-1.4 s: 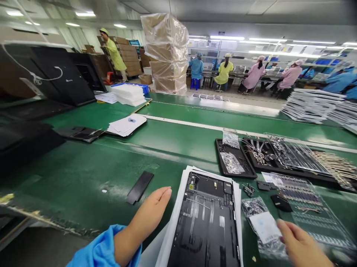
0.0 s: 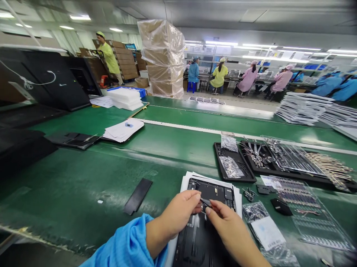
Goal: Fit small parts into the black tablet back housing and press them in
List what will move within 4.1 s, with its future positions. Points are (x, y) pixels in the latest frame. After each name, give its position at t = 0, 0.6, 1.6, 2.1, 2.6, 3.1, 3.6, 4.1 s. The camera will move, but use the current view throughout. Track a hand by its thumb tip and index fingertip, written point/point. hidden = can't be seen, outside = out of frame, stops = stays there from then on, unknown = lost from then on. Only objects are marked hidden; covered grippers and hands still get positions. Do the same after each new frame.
small black plastic strip part: (205, 202) (205, 198) (206, 185) (206, 184) (205, 184) (204, 184) stops
left hand: (204, 195)/(204, 197) (200, 194)/(202, 189) (199, 185)/(201, 188) (196, 183)/(198, 187) (197, 182)/(198, 186) (196, 183)/(198, 186) (196, 183)/(197, 186) (197, 180)/(198, 184)
right hand: (207, 207)/(204, 201) (211, 202)/(208, 198) (213, 189)/(210, 186) (215, 189)/(213, 187) (213, 189)/(211, 186) (212, 189)/(210, 184) (209, 189)/(206, 182) (209, 189)/(206, 182)

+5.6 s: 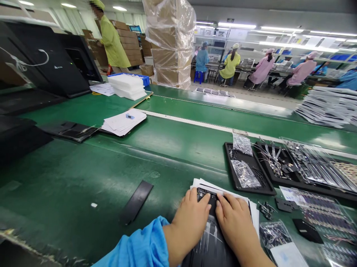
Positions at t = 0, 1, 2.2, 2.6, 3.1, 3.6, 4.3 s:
small black plastic strip part: (213, 195) (213, 195) (212, 194) (212, 194) (211, 196) (215, 200) (218, 204)
left hand: (206, 205)/(208, 195) (206, 204)/(208, 193) (204, 195)/(206, 195) (204, 195)/(206, 200) (204, 196)/(206, 203) (209, 204)/(210, 197) (209, 205)/(211, 202)
right hand: (219, 205)/(215, 198) (219, 206)/(214, 202) (220, 202)/(216, 197) (221, 200)/(218, 194) (219, 202)/(216, 197) (223, 209)/(217, 204) (224, 215)/(219, 207)

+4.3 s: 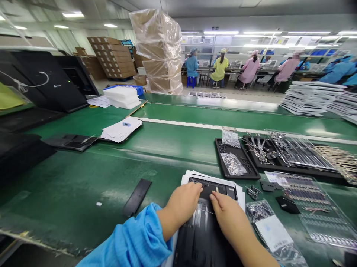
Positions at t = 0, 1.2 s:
right hand: (212, 197)/(209, 193) (211, 189)/(209, 185)

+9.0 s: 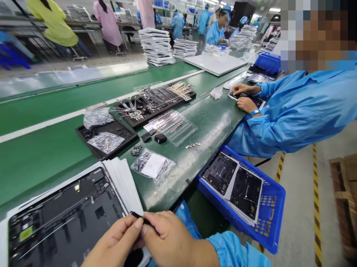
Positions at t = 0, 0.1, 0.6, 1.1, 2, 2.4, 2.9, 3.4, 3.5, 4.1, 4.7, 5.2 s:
small black plastic strip part: (143, 220) (140, 215) (125, 221) (96, 232) (58, 203) (62, 199) (63, 198) (56, 202) (56, 203) (57, 201) (56, 202) (54, 204)
left hand: (145, 218)/(146, 217) (144, 218)/(146, 216) (117, 224)/(127, 210) (81, 239)/(94, 228) (35, 219)/(53, 213) (39, 215)/(54, 211) (40, 215)/(54, 209) (35, 219)/(50, 212) (36, 218)/(50, 212) (30, 219)/(46, 214) (28, 219)/(46, 213) (28, 222)/(46, 216)
right hand: (143, 228)/(139, 226) (146, 226)/(140, 220) (136, 224)/(129, 219) (105, 233)/(109, 224) (75, 197)/(76, 193) (76, 194)/(79, 189) (81, 191)/(83, 186) (74, 195)/(73, 193) (74, 195)/(73, 193) (75, 195)/(76, 191) (74, 194)/(76, 191) (72, 197)/(71, 193)

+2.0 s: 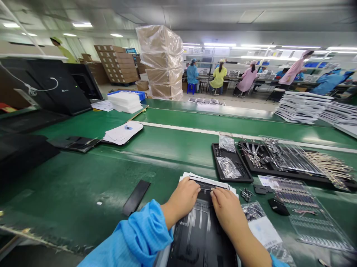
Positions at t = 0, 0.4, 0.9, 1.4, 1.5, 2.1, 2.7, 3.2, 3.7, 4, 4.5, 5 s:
left hand: (198, 189)/(201, 192) (196, 186)/(198, 189) (197, 186)/(200, 188) (196, 187)/(198, 189) (195, 187)/(198, 189) (193, 185)/(196, 188) (192, 183)/(195, 186) (192, 185)/(196, 189) (191, 187)/(195, 191) (193, 190)/(197, 193) (199, 192)/(203, 187) (194, 186)/(196, 188)
right hand: (213, 194)/(211, 190) (211, 191)/(210, 187) (212, 190)/(211, 186) (210, 190)/(207, 187) (210, 190)/(207, 187) (209, 190)/(208, 186) (209, 189)/(208, 187) (207, 189)/(206, 185) (207, 190)/(205, 186) (205, 193)/(203, 185) (207, 197)/(202, 192) (207, 190)/(205, 186)

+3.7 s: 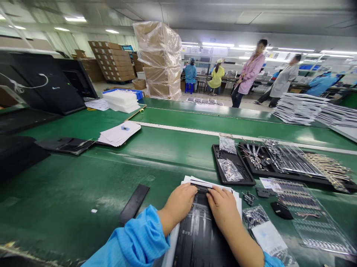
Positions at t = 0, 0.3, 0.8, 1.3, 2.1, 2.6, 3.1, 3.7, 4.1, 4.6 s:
left hand: (193, 192)/(197, 196) (196, 196)/(200, 198) (203, 198)/(206, 193) (196, 191)/(199, 193) (194, 188)/(196, 191) (194, 188)/(195, 191) (196, 185)/(197, 190) (192, 186)/(196, 182) (193, 186)/(197, 184) (196, 185)/(199, 189)
right hand: (210, 195)/(207, 190) (209, 199)/(206, 189) (211, 203)/(205, 198) (210, 194)/(207, 190) (212, 194)/(209, 188) (210, 194)/(206, 187) (209, 193)/(205, 187) stops

